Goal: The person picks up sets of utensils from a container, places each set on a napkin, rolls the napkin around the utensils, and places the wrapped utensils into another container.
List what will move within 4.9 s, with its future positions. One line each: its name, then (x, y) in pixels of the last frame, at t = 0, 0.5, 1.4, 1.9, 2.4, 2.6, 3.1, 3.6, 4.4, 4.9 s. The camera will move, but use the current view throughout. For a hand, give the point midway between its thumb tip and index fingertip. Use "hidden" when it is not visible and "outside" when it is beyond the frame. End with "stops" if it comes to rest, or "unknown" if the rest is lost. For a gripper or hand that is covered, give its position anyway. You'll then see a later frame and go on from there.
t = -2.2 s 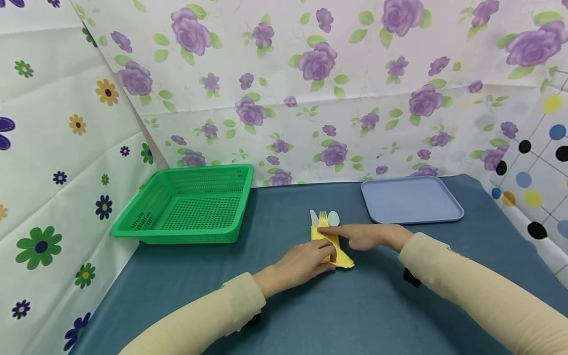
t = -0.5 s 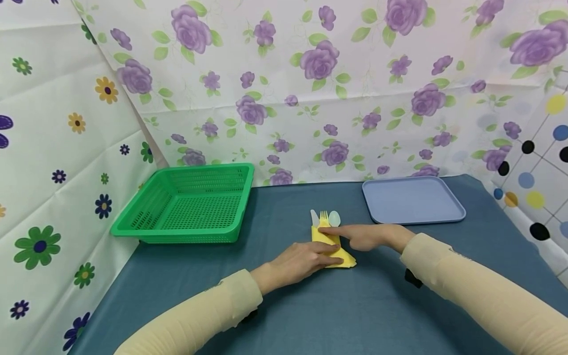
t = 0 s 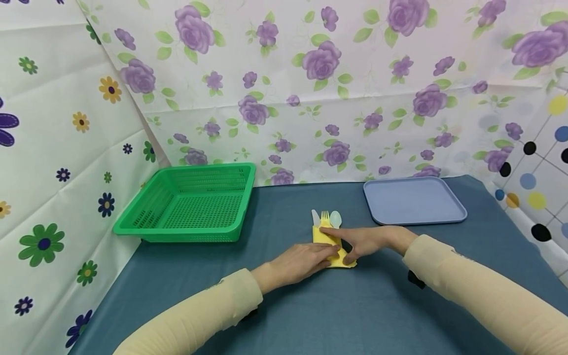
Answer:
left hand: (332, 257) (326, 257) (325, 256) (325, 255) (325, 256) (326, 255) (325, 256) (323, 253) (323, 251) (321, 247)

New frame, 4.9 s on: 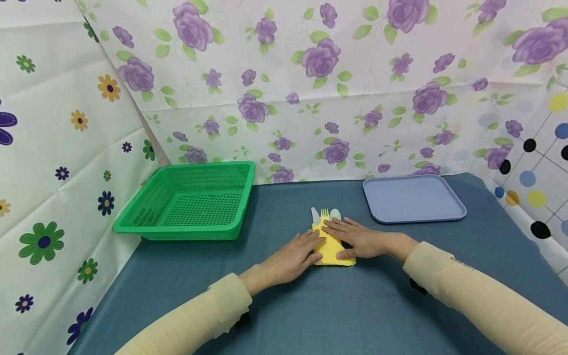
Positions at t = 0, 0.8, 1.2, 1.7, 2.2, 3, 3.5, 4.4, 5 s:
yellow napkin bundle with plastic cutlery: (330, 241) (330, 241) (330, 240) (331, 241) (332, 240) (333, 239) (331, 229) (330, 224) (325, 220)
left hand: (320, 245) (306, 225) (308, 230) (319, 245) (320, 242) (327, 240) (329, 229) (330, 226) (325, 222)

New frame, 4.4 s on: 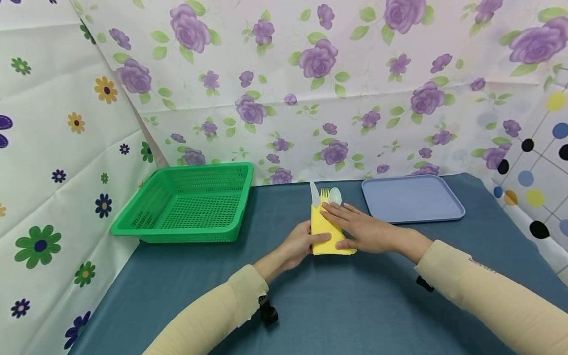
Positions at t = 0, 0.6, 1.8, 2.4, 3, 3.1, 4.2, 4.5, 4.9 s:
yellow napkin bundle with plastic cutlery: (328, 225) (323, 221) (320, 216) (321, 216) (320, 213) stops
left hand: (328, 227) (324, 223) (321, 218) stops

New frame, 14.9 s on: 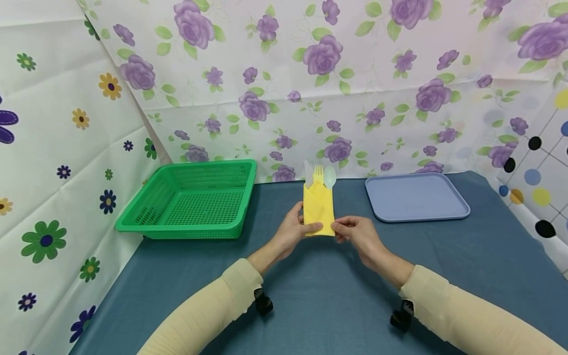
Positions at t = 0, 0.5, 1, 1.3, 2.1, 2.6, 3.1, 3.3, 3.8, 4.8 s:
yellow napkin bundle with plastic cutlery: (319, 203) (318, 203) (314, 200) (304, 198) (282, 192) (269, 188) (259, 188) (255, 188) (245, 185) (232, 187)
left hand: (315, 212) (314, 211) (310, 209) (301, 207) (279, 200) (267, 195) (256, 195) (252, 194) (243, 192) (231, 194)
right hand: (327, 222) (327, 221) (321, 219) (312, 216) (289, 211) (276, 207) (266, 205) (262, 205) (252, 203) (248, 203)

